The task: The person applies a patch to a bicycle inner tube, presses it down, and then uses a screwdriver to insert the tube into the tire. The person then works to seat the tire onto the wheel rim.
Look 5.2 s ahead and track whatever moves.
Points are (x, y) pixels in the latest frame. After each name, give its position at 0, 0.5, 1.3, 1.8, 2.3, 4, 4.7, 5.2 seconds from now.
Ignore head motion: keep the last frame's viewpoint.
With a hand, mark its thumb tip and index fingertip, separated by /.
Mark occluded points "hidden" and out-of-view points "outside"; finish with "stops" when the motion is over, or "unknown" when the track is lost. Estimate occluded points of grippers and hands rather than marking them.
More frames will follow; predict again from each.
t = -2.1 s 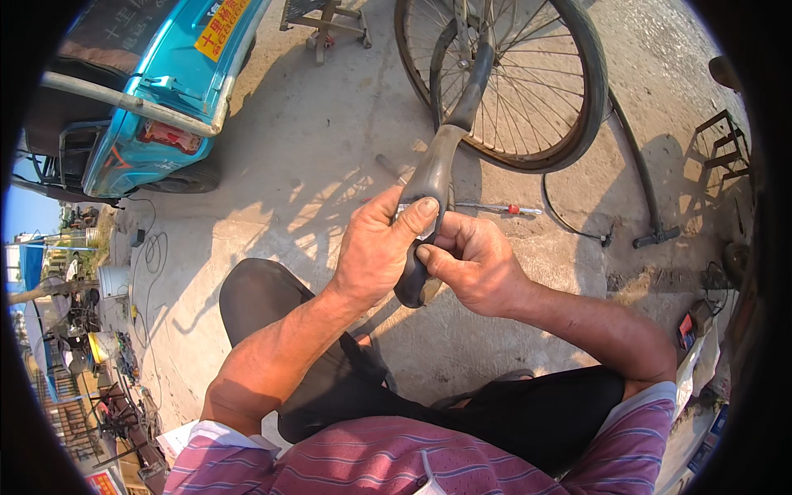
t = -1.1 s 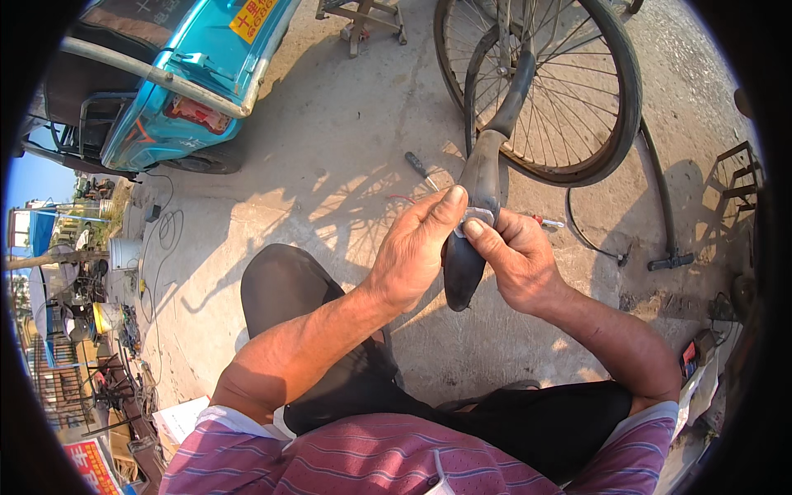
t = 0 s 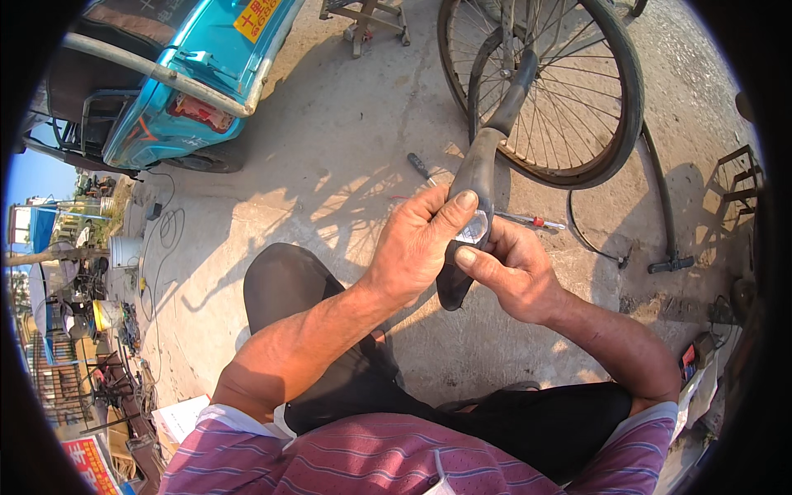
black rubber inner tube with patch: (478, 183) (490, 189) (480, 190) (475, 190) (480, 175) (602, 137) (568, 108) (527, 106)
hand air pump with hose: (662, 191) (662, 191) (662, 191) (662, 191) (662, 191) (662, 191) (662, 191) (655, 161)
left hand: (468, 196)/(479, 209) (466, 198)/(482, 219) (488, 222)/(483, 216) (464, 205)/(474, 214) (465, 211)/(472, 203) (597, 167)/(596, 167) (561, 133)/(576, 116) (525, 118)/(526, 111)
right hand: (463, 252)/(447, 244) (470, 235)/(456, 244) (461, 272)/(452, 265) (466, 233)/(449, 251) (455, 245)/(447, 231) (567, 247)/(558, 230) (625, 237)/(629, 233) (659, 224)/(672, 218)

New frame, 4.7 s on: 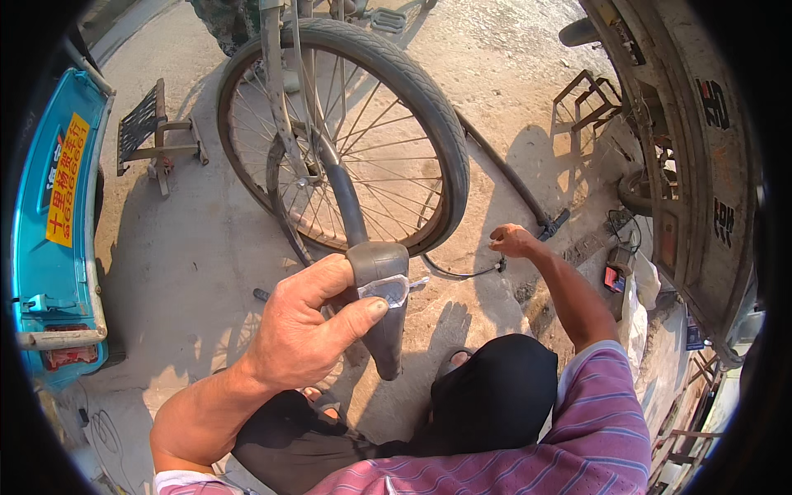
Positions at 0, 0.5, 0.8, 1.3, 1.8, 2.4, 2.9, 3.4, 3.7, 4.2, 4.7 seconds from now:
black rubber inner tube with patch: (377, 264) (333, 260) (314, 272) (323, 270) (245, 230) (248, 241) (215, 213) (315, 252) (334, 277) (348, 280) (363, 275)
hand air pump with hose: (505, 171) (490, 153) (487, 152) (486, 168) (534, 166) (371, 275) (345, 291) (349, 296) (353, 317) (290, 315) (288, 296)
screwdriver with gray-blue handle: (264, 296) (264, 296) (264, 296) (264, 296) (264, 296) (264, 296) (264, 296) (264, 296) (264, 296) (264, 296) (285, 304)
left hand: (379, 308)/(390, 264) (336, 288)/(335, 263) (322, 296)/(318, 273) (324, 294)/(323, 274) (228, 255)/(237, 233) (252, 314)/(256, 280) (216, 258)/(230, 254) (314, 299)/(298, 281) (328, 324)/(308, 304) (97, 325)/(100, 295) (279, 312)/(282, 294)
right hand: (491, 247)/(493, 238) (518, 203)/(528, 188) (515, 205)/(522, 192) (488, 224)/(491, 224) (512, 241)/(514, 238) (418, 301)/(421, 275) (405, 308)/(412, 286) (363, 314)/(372, 286) (353, 331)/(369, 310) (355, 316)/(381, 305) (361, 313)/(398, 297)

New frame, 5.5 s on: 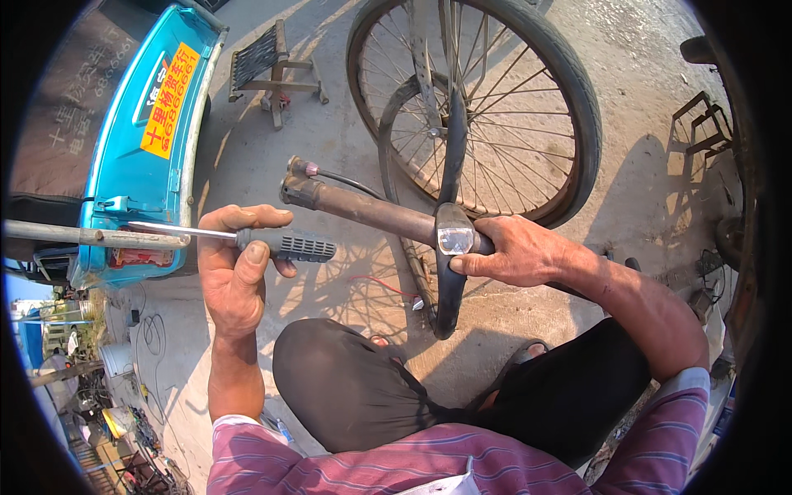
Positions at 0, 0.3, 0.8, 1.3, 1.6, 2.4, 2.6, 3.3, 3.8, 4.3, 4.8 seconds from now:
black rubber inner tube with patch: (453, 220) (447, 215) (433, 225) (433, 235) (436, 246) (460, 204) (456, 202) (444, 214) (438, 222) (458, 199) (442, 280)
hand air pump with hose: (408, 224) (465, 235) (458, 238) (458, 247) (460, 246) (370, 209) (381, 203) (471, 215) (470, 221) (380, 194) (382, 188)
screwdriver with gray-blue handle: (241, 239) (401, 214) (342, 220) (394, 201) (387, 227) (420, 264) (429, 243) (329, 284) (351, 210) (442, 215) (437, 214)
left hand: (258, 256)/(246, 224) (422, 241)/(426, 201) (435, 237)/(435, 173) (467, 234)/(459, 184) (466, 252)/(463, 203) (466, 289)/(482, 251) (463, 271)/(476, 235) (433, 303)/(420, 237) (425, 246)/(411, 179) (470, 271)/(481, 226) (458, 260)/(467, 218)
right hand: (450, 263)/(485, 258) (443, 262)/(472, 250) (439, 263)/(462, 251) (441, 274)/(468, 261) (446, 273)/(468, 257) (451, 266)/(471, 261) (451, 257)/(468, 254) (455, 250)/(468, 244) (451, 250)/(469, 251) (456, 258)/(473, 251) (453, 262)/(477, 258)

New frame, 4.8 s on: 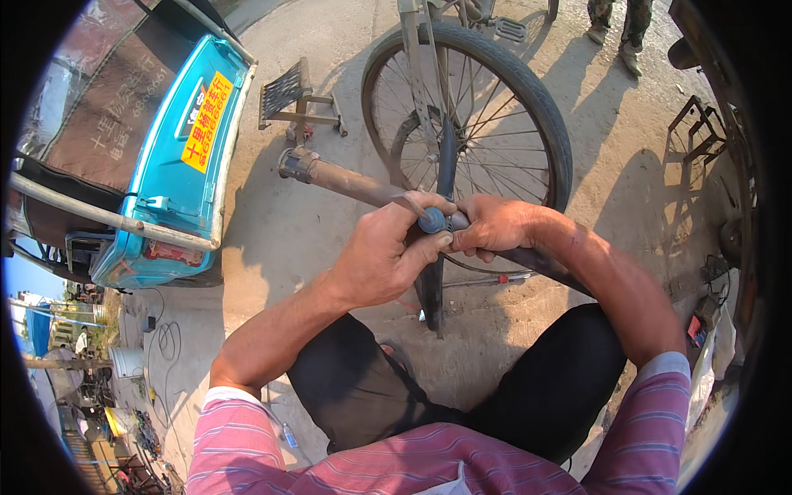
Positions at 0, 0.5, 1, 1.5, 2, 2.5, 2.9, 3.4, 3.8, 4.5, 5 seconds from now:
black rubber inner tube with patch: (432, 270) (429, 260) (443, 211) (442, 198) (445, 215) (446, 154) (438, 267) (448, 194) (392, 196) (325, 160) (374, 186)
hand air pump with hose: (384, 196) (374, 194) (391, 197) (404, 184) (459, 229) (365, 182) (383, 182) (416, 171) (466, 229) (574, 299) (593, 294)
screwdriver with gray-blue handle: (427, 217) (435, 186) (398, 247) (396, 260) (418, 208) (456, 192) (424, 191) (411, 218) (362, 181) (291, 161) (349, 181)
left hand: (437, 243)/(443, 211) (447, 214)/(445, 191) (436, 248)/(443, 213) (434, 242)/(441, 202) (450, 236)/(447, 185) (470, 250)/(446, 189) (426, 215)/(415, 195) (434, 229)/(424, 220) (393, 195)/(388, 196) (319, 160)/(324, 160) (365, 188)/(365, 196)
right hand: (440, 253)/(462, 252) (437, 251)/(452, 248) (442, 247)/(455, 249) (442, 235)/(453, 241) (443, 254)/(454, 256) (450, 248)/(461, 251) (444, 244)/(459, 245) (441, 224)/(463, 230) (476, 261)/(499, 251) (586, 323)/(593, 314) (606, 313)/(610, 311)

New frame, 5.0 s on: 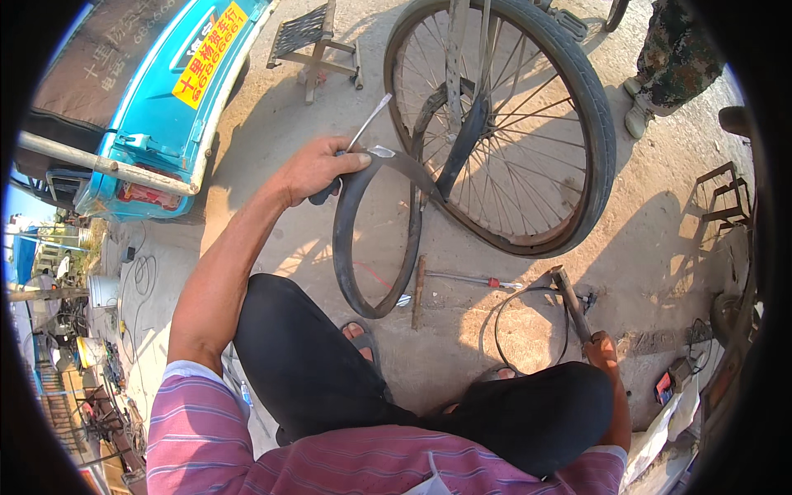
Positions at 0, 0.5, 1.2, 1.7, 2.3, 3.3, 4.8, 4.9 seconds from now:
black rubber inner tube with patch: (377, 158) (397, 195) stops
screwdriver with gray-blue handle: (349, 147) (343, 234) (337, 260) stops
spoked bicycle wheel with tire: (497, 124) (500, 129) (500, 131) (506, 135) (505, 138) (510, 142) (510, 138) (510, 135)
left hand: (367, 159)/(365, 167) (345, 240)/(342, 249) (416, 222)/(417, 219) (492, 253)/(499, 240) (525, 264)/(521, 249) (529, 259)/(534, 231) (517, 264)/(516, 243) (518, 265)/(515, 245)
right hand: (586, 343)/(591, 341) (602, 215)/(604, 194) (583, 168)/(600, 176) (580, 171)/(594, 174) (584, 171)/(596, 175) (558, 237)/(576, 211) (551, 255)/(567, 226) (551, 254)/(567, 225)

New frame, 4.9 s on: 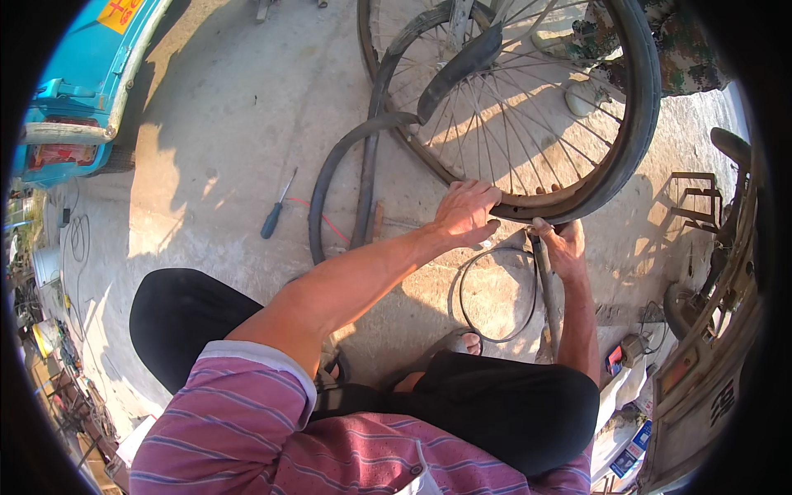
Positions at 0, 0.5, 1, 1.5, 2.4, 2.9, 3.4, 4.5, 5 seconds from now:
black rubber inner tube with patch: (358, 131) (358, 131) (358, 131) (358, 131) (358, 131) (358, 131) (358, 131) (358, 131) (405, 200)
spoked bicycle wheel with tire: (507, 79) (507, 82) (504, 74) (505, 74) (508, 82) (511, 85) (507, 74) (470, 46) (474, 52)
left hand: (495, 225)/(494, 202) (515, 224)/(509, 213) (512, 212)/(511, 208) (517, 203)/(514, 208) (511, 210)/(509, 194) (505, 215)/(504, 196) (494, 193)/(489, 184) (513, 192)/(507, 166) (507, 154)/(502, 135)
right hand: (536, 220)/(554, 190) (536, 223)/(549, 190) (534, 216)/(545, 184) (531, 215)/(540, 187) (535, 215)/(550, 188) (533, 211)/(550, 189) (534, 214)/(546, 197) (557, 171)/(527, 184) (592, 119)/(561, 108)

